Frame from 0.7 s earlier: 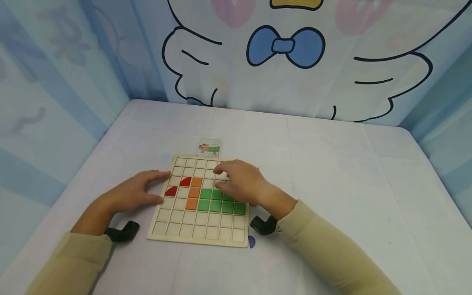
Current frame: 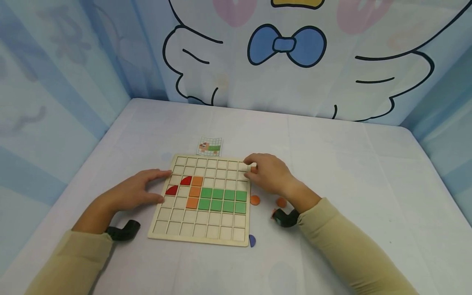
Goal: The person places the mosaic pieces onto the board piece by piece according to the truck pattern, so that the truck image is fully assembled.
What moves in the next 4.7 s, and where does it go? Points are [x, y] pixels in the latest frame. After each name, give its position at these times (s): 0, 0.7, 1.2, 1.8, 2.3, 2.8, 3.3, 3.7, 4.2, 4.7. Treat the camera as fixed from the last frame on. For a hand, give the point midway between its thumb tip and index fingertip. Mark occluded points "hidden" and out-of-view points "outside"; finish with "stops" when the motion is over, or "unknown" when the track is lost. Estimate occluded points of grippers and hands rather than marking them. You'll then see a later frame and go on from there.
orange square tile: hidden [255, 170] [255, 170] [255, 170] [255, 169] [248, 168] [217, 181] [194, 194] [178, 200] [172, 201]
right hand: [246, 168] [257, 167] [257, 168] [258, 168] [258, 167] [249, 167] [220, 180] [198, 194] [181, 199] [177, 198]

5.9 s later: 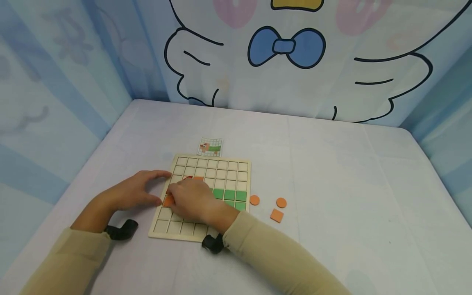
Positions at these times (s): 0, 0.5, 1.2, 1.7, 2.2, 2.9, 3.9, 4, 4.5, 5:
orange square tile: [277, 216] [277, 216] [277, 216] [277, 216] [277, 216] [277, 216] [275, 215] [276, 215] [270, 210] [267, 206]
right hand: [173, 197] [174, 197] [176, 198] [177, 199] [183, 197] [225, 190] [270, 201] [273, 203] [270, 200] [266, 199]

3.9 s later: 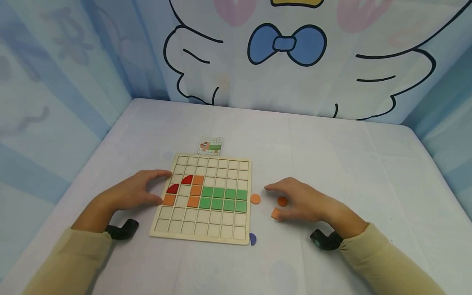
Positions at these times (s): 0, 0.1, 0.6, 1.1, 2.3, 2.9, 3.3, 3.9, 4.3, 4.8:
orange square tile: [277, 214] [277, 214] [271, 209] [268, 205] [263, 200] [263, 199] [261, 198] [239, 199] [223, 198] [208, 197]
right hand: [271, 200] [274, 202] [271, 199] [267, 198] [266, 197] [266, 198] [265, 196] [241, 198] [224, 198] [209, 197]

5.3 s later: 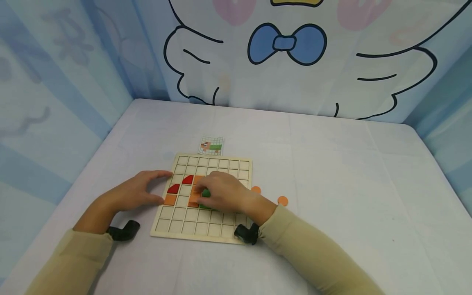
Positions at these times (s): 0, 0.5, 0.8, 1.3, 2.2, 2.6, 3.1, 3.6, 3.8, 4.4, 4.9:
orange square tile: [195, 197] [187, 197] [184, 198] stops
right hand: [198, 197] [190, 196] [187, 196] [186, 198] [186, 198] [188, 196] [199, 196] [223, 196] [232, 197] [248, 218] [248, 219]

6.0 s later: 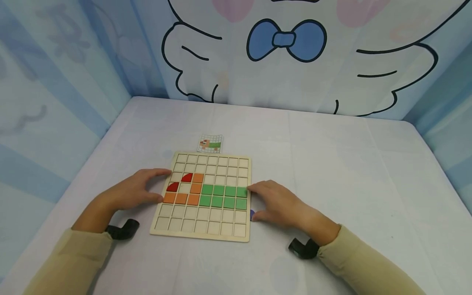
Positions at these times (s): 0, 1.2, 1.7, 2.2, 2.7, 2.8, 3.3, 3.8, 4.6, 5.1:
blue round tile: [252, 216] [253, 205] [253, 205] [255, 202] [255, 202] [254, 202] [253, 201] [255, 200] stops
right hand: [251, 202] [252, 207] [252, 205] [257, 200] [257, 201] [257, 200] [256, 197] [251, 199] [261, 195] [260, 194]

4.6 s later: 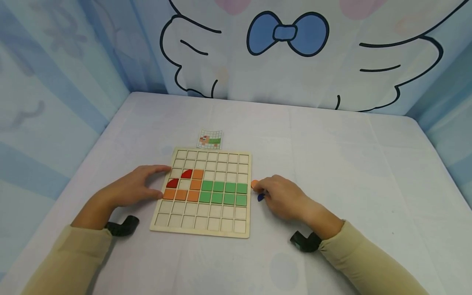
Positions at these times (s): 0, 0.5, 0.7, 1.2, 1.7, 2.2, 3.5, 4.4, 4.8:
blue round tile: [261, 197] [258, 197] [258, 197] [256, 197] [255, 195] [236, 190] [187, 187] [182, 186] [183, 185]
right hand: [261, 192] [260, 191] [258, 193] [258, 194] [256, 193] [237, 188] [188, 183] stops

